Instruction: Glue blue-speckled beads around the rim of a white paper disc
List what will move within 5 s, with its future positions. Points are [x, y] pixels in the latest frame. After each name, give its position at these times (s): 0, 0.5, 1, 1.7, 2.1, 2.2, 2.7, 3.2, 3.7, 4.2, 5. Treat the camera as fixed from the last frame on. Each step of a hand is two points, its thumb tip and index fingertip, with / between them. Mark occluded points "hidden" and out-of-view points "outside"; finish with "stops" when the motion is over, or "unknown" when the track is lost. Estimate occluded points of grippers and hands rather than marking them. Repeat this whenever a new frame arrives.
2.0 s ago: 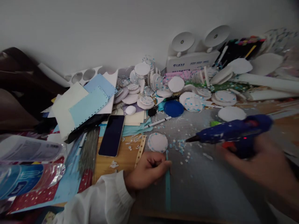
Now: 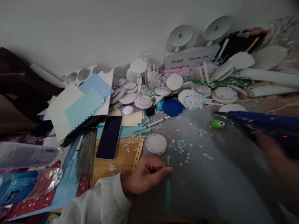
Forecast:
teal tweezers: [168, 184] [173, 191] outside [215, 156] [211, 162] [209, 163] [210, 166] [213, 171] [212, 163] [211, 162] [209, 162]
white paper disc with beaded wire rim: [156, 144] [156, 144] [156, 144] [158, 145] [161, 152] [162, 154] [164, 156] stops
left hand: [175, 170]/[162, 185] [181, 179]/[167, 193] [195, 181]/[194, 201] [165, 162]/[168, 136] [166, 168]/[164, 135] [168, 171]/[163, 135] [170, 174]/[165, 139] [171, 174]/[166, 139] [171, 175]/[165, 138] [170, 176]/[164, 138] [170, 178]/[164, 139]

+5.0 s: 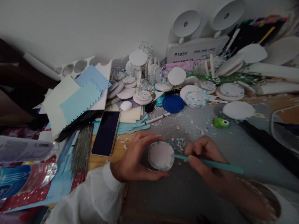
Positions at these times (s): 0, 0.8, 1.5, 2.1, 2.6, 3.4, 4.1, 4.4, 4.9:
teal tweezers: [208, 163] [211, 151] [203, 159] [204, 157] [208, 164] [211, 168] [202, 189] [207, 190] [204, 162]
white paper disc with beaded wire rim: [161, 156] [160, 154] [161, 161] [161, 159] [160, 157] [160, 156] [160, 162] [161, 162] [161, 164]
left hand: [167, 178]/[161, 138] [163, 175]/[156, 132] [161, 181]/[159, 136] [162, 179]/[159, 138] [164, 175]/[163, 141] [165, 170]/[163, 143] [169, 175]/[167, 147] [169, 175]/[168, 148] [168, 188]/[167, 148]
right hand: [190, 153]/[198, 157] [197, 145]/[203, 147] [189, 155]/[195, 152] [189, 152]/[197, 154] [191, 153]/[201, 159] [193, 157]/[203, 160] [185, 175]/[202, 190] [188, 177]/[204, 190] [190, 153]/[199, 157]

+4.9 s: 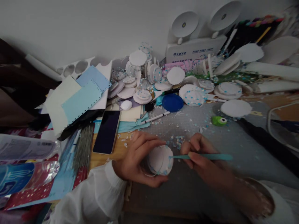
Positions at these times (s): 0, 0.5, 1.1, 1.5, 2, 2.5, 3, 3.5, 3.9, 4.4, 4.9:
teal tweezers: [202, 157] [204, 161] [198, 160] [196, 163] [202, 157] [219, 151] [208, 158] [207, 167] [201, 165] [203, 163] [206, 163]
white paper disc with beaded wire rim: [160, 159] [158, 158] [160, 161] [157, 165] [156, 164] [157, 156] [163, 157] [169, 172] stops
left hand: [168, 182]/[166, 144] [165, 179]/[165, 143] [166, 186]/[166, 146] [164, 192]/[165, 149] [163, 187]/[166, 148] [164, 171]/[166, 140] [163, 159]/[164, 139] [176, 169]/[174, 168] [178, 176]/[168, 173] [180, 178]/[170, 174] [187, 182]/[175, 178]
right hand: [189, 149]/[197, 153] [190, 152]/[198, 155] [187, 156]/[192, 157] [188, 159]/[194, 159] [194, 151]/[200, 153] [204, 145]/[209, 146] [199, 159]/[200, 156] [194, 170]/[197, 167] [198, 175]/[201, 168] [202, 174]/[204, 166] [207, 170]/[210, 165]

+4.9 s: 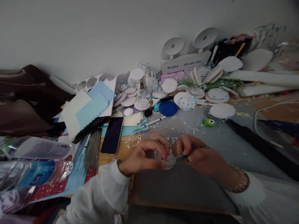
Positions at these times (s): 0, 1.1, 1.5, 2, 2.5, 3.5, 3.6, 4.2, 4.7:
teal tweezers: [188, 154] [195, 136] [194, 133] [189, 146] [190, 149] [197, 165] [197, 162] [184, 152] [186, 148]
white paper disc with beaded wire rim: [165, 157] [165, 157] [165, 158] [152, 149] [156, 151] [154, 151] [154, 151] [160, 158] [154, 154]
left hand: [172, 167]/[164, 165] [129, 137]/[125, 152] [167, 177]/[170, 143] [164, 171]/[155, 136] [163, 176]/[156, 140] [166, 169]/[154, 140] [166, 169]/[154, 140] [166, 189]/[163, 144] [163, 177]/[159, 145]
right hand: [189, 159]/[192, 155] [197, 134]/[203, 137] [196, 134]/[199, 134] [183, 141]/[188, 141] [183, 145]/[189, 147] [186, 160]/[190, 161] [185, 156]/[190, 155] [180, 148]/[184, 149] [183, 145]/[187, 146]

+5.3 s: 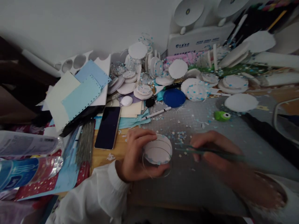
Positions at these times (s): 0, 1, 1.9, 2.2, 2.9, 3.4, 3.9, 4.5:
teal tweezers: [209, 153] [207, 133] [202, 132] [201, 133] [205, 130] [205, 150] [203, 150] [201, 153]
white paper disc with beaded wire rim: [158, 150] [155, 145] [157, 147] [156, 142] [156, 137] stops
left hand: [171, 167]/[159, 138] [160, 160]/[155, 133] [160, 160]/[161, 133] [159, 153]/[157, 128] [160, 149]/[156, 124] [165, 164]/[165, 158] [165, 162]/[170, 161] [162, 162]/[168, 162]
right hand: [196, 148]/[196, 148] [210, 126]/[214, 131] [189, 131]/[197, 133] [187, 131]/[195, 134] [190, 128]/[199, 132] [192, 152]/[208, 154] [191, 154]/[206, 153] [189, 156]/[203, 155]

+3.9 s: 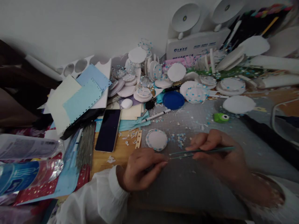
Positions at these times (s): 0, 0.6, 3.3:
teal tweezers: [202, 152] [200, 155] [165, 188]
left hand: [165, 164]/[170, 163] [163, 164]/[169, 164] [174, 174]/[151, 185]

